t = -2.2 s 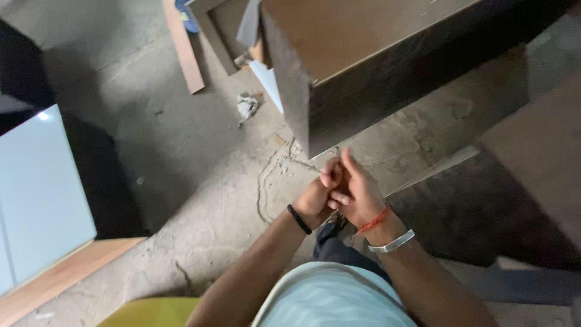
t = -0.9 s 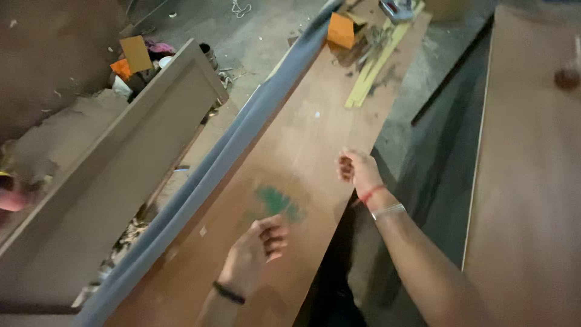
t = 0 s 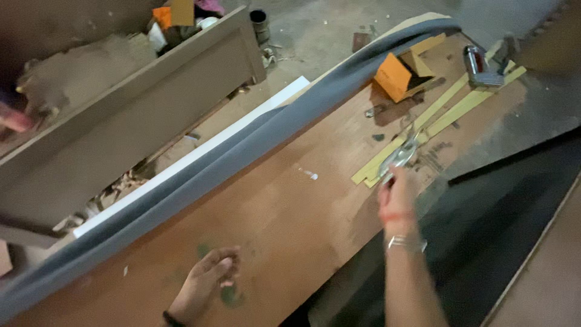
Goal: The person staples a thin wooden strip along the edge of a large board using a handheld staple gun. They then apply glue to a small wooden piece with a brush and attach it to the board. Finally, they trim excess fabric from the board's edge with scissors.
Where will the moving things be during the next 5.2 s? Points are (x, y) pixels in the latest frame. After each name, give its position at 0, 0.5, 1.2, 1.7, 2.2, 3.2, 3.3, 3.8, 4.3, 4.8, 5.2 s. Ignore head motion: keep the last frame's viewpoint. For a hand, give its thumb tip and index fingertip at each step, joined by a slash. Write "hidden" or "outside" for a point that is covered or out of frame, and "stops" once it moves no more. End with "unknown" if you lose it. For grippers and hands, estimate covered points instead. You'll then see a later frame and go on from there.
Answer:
large brass-handled scissors: (398, 159) outside outside outside outside outside outside outside outside outside outside
long grey fabric sheet: (218, 159) (218, 159) (218, 159) (218, 159) (49, 280) outside outside (26, 316) outside outside (59, 319)
left hand: (228, 258)/(238, 253) outside outside outside outside outside outside outside outside outside outside
right hand: (393, 171)/(393, 177) outside outside outside outside outside outside outside outside outside outside

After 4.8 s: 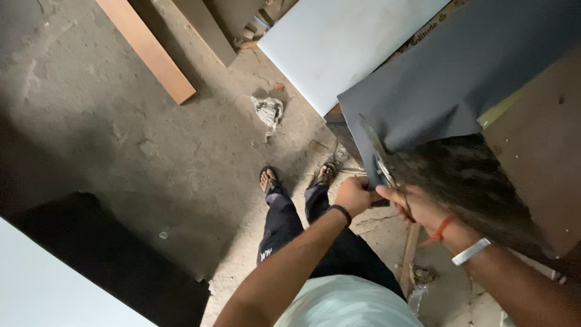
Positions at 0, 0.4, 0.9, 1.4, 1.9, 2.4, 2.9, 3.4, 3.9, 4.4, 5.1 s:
large brass-handled scissors: (384, 169) (378, 155) (372, 143) (372, 142) (365, 135) (358, 118) (353, 113) (359, 91) (412, 119) (492, 294) outside
long grey fabric sheet: (458, 77) (455, 72) (457, 62) (455, 65) (447, 68) (443, 66) (436, 51) (476, 31) outside stops
long grey fabric strip with beige backing: hidden hidden hidden hidden hidden hidden hidden (309, 117) (298, 158) (513, 190) outside
left hand: (383, 197)/(377, 193) (387, 199)/(380, 198) (380, 206)/(371, 205) (359, 115)/(351, 125) (354, 125)/(347, 135) (352, 136)/(343, 139) (344, 152)/(334, 151) (299, 165)/(289, 160) (292, 172)/(293, 166) (546, 179)/(548, 154) outside
right hand: (383, 191)/(396, 208) (374, 175)/(391, 193) (367, 162)/(375, 178) (371, 166)/(383, 182) (360, 162)/(374, 177) (352, 145)/(366, 164) (344, 130)/(357, 147) (340, 116)/(351, 132) (379, 139)/(377, 159) (441, 303)/(422, 300) outside

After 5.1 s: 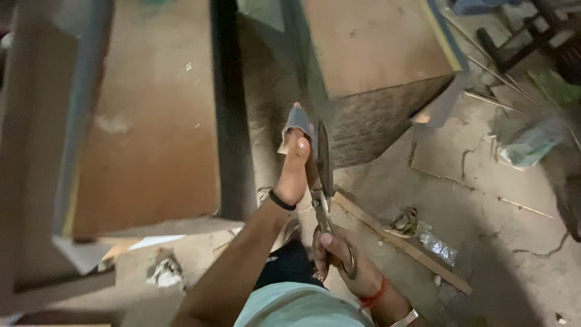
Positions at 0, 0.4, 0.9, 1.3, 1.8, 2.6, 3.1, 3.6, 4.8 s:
large brass-handled scissors: (320, 198) (403, 81) (430, 24) (462, 9) outside outside outside outside outside
long grey fabric strip with beige backing: (296, 124) (382, 38) (390, 4) outside outside outside outside outside outside
left hand: (299, 141)/(297, 118) (368, 57)/(370, 56) (389, 10)/(386, 10) outside/(412, 4) outside outside outside outside outside
right hand: (326, 232)/(320, 253) (404, 110)/(392, 133) (452, 51)/(442, 74) (497, 22)/(484, 42) (479, 2)/(484, 15) outside outside outside outside

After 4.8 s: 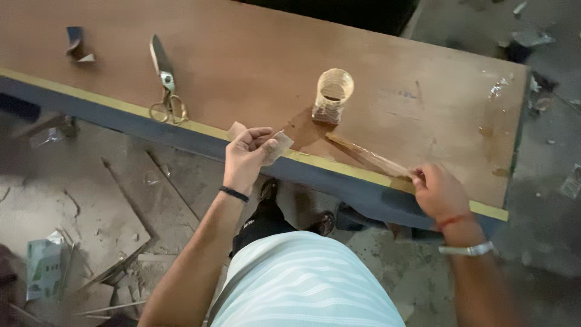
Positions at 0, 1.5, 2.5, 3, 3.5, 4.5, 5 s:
long grey fabric strip with beige backing: (272, 144) (260, 133) (273, 101) (271, 95) (273, 94) (282, 85) (267, 82)
thin wooden stick: (374, 158) (294, 151) (299, 131) (305, 140) (299, 141) (290, 135) (282, 132)
left hand: (272, 140)/(271, 132) (262, 117)/(264, 111) (264, 102)/(266, 103) (256, 93)/(257, 87) (263, 94)/(276, 85) (271, 91)/(276, 96) (256, 90)/(257, 93)
right hand: (416, 179)/(415, 170) (326, 186)/(331, 175) (331, 181)/(333, 174) (333, 185)/(328, 181) (323, 188)/(324, 182) (314, 181)/(302, 180) (302, 177)/(305, 173)

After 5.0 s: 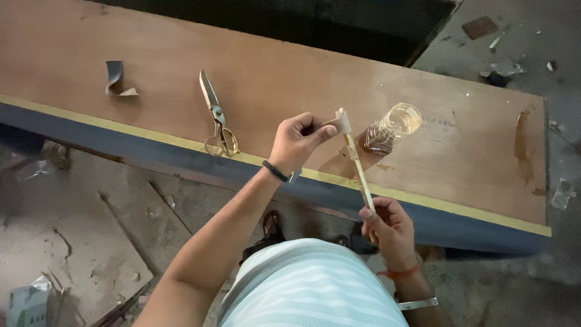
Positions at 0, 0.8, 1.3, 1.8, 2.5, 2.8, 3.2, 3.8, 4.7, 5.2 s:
long grey fabric strip with beige backing: (341, 123) (342, 118) (342, 119) (346, 121) (342, 123) (344, 128) (349, 128) (346, 133) (347, 126) (333, 133)
thin wooden stick: (358, 169) (357, 165) (358, 163) (358, 165) (354, 168) (356, 167) (359, 168) (357, 171) (356, 170) (341, 174)
left hand: (333, 131)/(328, 132) (337, 131)/(331, 136) (339, 132)/(331, 138) (341, 133)/(335, 140) (335, 140)/(332, 147) (336, 147)/(330, 153) (339, 151)/(335, 155) (343, 151)/(338, 157) (333, 141)/(331, 148) (329, 151)/(327, 153)
right hand: (367, 210)/(367, 205) (372, 202)/(358, 202) (368, 199)/(363, 195) (361, 207)/(364, 202) (356, 202)/(357, 200) (363, 198)/(353, 199) (363, 201)/(356, 198) (366, 197)/(354, 199) (356, 202)/(354, 201) (350, 204)/(337, 211)

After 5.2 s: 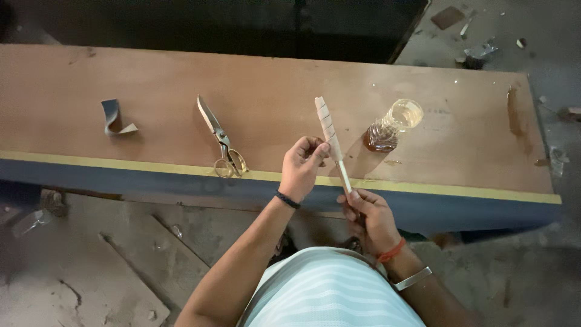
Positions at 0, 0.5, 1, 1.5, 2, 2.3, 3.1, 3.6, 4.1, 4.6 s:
long grey fabric strip with beige backing: (327, 129) (366, 155) (475, 157) (508, 110) (523, 29) outside outside outside outside outside
thin wooden stick: (340, 165) (370, 195) (477, 200) (517, 150) (528, 72) (554, 45) outside outside (377, 3) outside
left hand: (326, 146)/(325, 149) (365, 178)/(368, 174) (475, 176)/(466, 173) (490, 129)/(492, 134) (550, 97)/(541, 101) (570, 67)/(564, 66) outside outside (396, 13)/(390, 19) (399, 12)/(396, 18)
right hand: (354, 191)/(343, 201) (383, 229)/(366, 236) (497, 252)/(476, 259) (543, 197)/(522, 201) (550, 116)/(536, 124) outside/(575, 44) outside outside outside outside

